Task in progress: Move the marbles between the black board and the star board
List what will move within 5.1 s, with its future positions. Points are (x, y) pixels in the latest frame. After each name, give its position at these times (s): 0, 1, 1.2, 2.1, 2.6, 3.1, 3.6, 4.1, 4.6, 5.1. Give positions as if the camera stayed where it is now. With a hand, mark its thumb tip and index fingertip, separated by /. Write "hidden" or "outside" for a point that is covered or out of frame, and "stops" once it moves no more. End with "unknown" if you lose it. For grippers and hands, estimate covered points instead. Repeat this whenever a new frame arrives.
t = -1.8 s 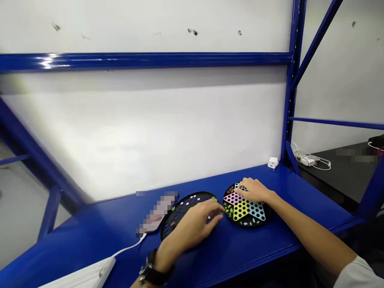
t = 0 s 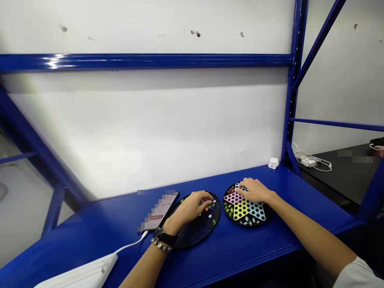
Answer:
green glass marble: hidden (187, 247) (187, 247) (187, 247) (187, 247) (187, 247) (205, 235) (202, 219) hidden hidden
green glass marble: (214, 222) (214, 222) (214, 222) (214, 222) (214, 222) (214, 222) (214, 222) (214, 222) (212, 229) (250, 266)
left hand: (211, 199)/(213, 201) (192, 203)/(191, 203) (211, 195)/(211, 195) (210, 214)/(209, 211) (182, 229)/(182, 225) (174, 244)/(177, 240) (205, 242)/(207, 242) (201, 223)/(203, 223) (187, 204)/(187, 205) (194, 204)/(195, 205)
right hand: (235, 189)/(240, 193) (240, 175)/(245, 186) (239, 177)/(246, 188) (238, 177)/(248, 188) (228, 195)/(229, 192) (218, 209)/(214, 209) (218, 212)/(215, 212) (214, 218)/(214, 216) (211, 234)/(211, 230) (210, 236)/(208, 233)

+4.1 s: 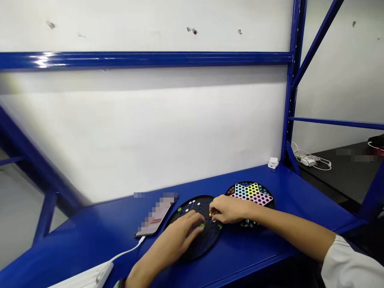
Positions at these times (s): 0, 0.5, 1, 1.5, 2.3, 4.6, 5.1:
green glass marble: (220, 226) (212, 233) (252, 268) hidden hidden hidden hidden
left hand: (200, 226)/(203, 225) (186, 206)/(186, 207) (193, 206)/(194, 207) (196, 205)/(195, 208) (250, 215)/(249, 214) (272, 222)/(270, 215) (273, 226)/(274, 221)
right hand: (214, 220)/(214, 218) (211, 237)/(211, 232) (211, 239)/(208, 236) (214, 221)/(213, 217) (262, 205)/(261, 206) unknown

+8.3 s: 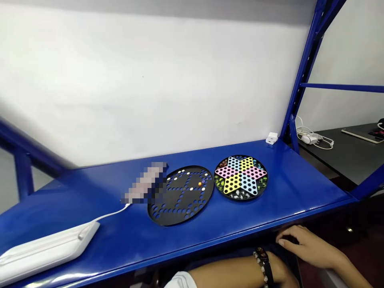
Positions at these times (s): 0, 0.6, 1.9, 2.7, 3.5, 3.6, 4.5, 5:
round black board with printed reverse side: (181, 195) (181, 195) (181, 195) (174, 197) (237, 172) (241, 171) (233, 175) (226, 171)
colorful star board: (241, 177) (241, 177) (241, 178) (239, 178) hidden hidden (227, 185) (227, 185)
right hand: (279, 240)/(277, 243) (278, 211)/(275, 218) (227, 183)/(230, 189) (254, 172)/(262, 183) (263, 159)/(258, 157) (260, 160)/(259, 157) (234, 178)/(237, 161) (228, 172)/(231, 156)

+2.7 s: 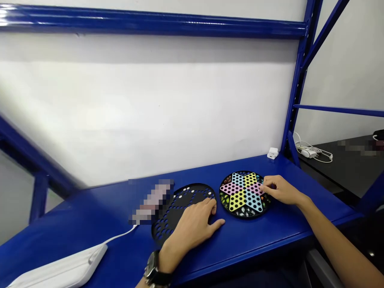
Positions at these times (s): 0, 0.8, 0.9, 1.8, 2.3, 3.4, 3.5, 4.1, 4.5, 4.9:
round black board with printed reverse side: (183, 214) (242, 187) (246, 186) (238, 190) (231, 186) (232, 185) (235, 188) (238, 196) (213, 171) (187, 174)
colorful star board: (245, 194) hidden hidden (237, 200) stops
left hand: (220, 219)/(214, 214) (217, 165)/(211, 176) (221, 168)/(218, 179) (225, 189)/(223, 176) (219, 185)/(217, 174) (219, 182)/(215, 172) (219, 182)/(217, 171) (227, 186)/(223, 173) (194, 159)/(189, 154) (195, 172)/(199, 165)
right hand: (259, 186)/(267, 198) (266, 174)/(262, 171) (263, 174)/(263, 171) (239, 194)/(241, 175) (233, 187)/(236, 171) (240, 174)/(244, 166) (241, 172)/(244, 165) (244, 173)/(245, 173) (252, 157)/(249, 167) (251, 160)/(249, 167)

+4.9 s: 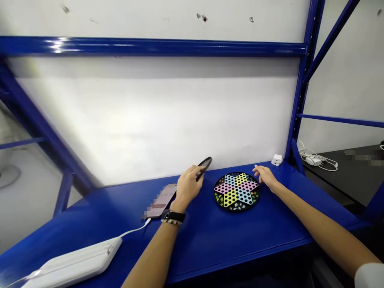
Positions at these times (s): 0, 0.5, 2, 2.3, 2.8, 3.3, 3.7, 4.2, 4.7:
round black board with printed reverse side: (195, 176) (201, 185) (203, 189) stops
colorful star board: (237, 191) (237, 191) (249, 188) stops
left hand: (202, 175)/(206, 169) (213, 192)/(215, 181) (223, 193)/(221, 190) stops
right hand: (255, 165)/(253, 172) (253, 178)/(249, 178) (264, 183)/(265, 185) (267, 184)/(269, 192) (265, 181)/(271, 193) (264, 183)/(271, 192) (264, 183)/(273, 193) (265, 185)/(271, 192) (267, 174)/(274, 185)

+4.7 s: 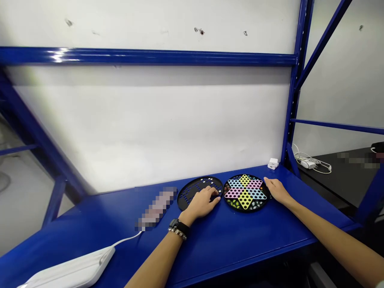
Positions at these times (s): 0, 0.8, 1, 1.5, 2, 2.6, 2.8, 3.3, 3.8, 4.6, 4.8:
green glass marble: hidden hidden hidden hidden (201, 198) (189, 203) (189, 203) (189, 203) (189, 203) hidden hidden
left hand: (219, 198)/(218, 196) (272, 194)/(270, 191) (269, 194)/(269, 192) (270, 195)/(268, 194) (203, 198)/(207, 195) (189, 173)/(184, 162) (171, 171)/(150, 161) (231, 186)/(228, 184) (231, 185)/(229, 186) (228, 180)/(225, 190) (216, 175)/(214, 185)
right hand: (263, 178)/(271, 189) (271, 177)/(279, 184) (272, 193)/(278, 196) (268, 197)/(273, 200) (217, 195)/(222, 198) (248, 171)/(248, 171) (257, 172)/(257, 171) (250, 182)/(249, 182) stops

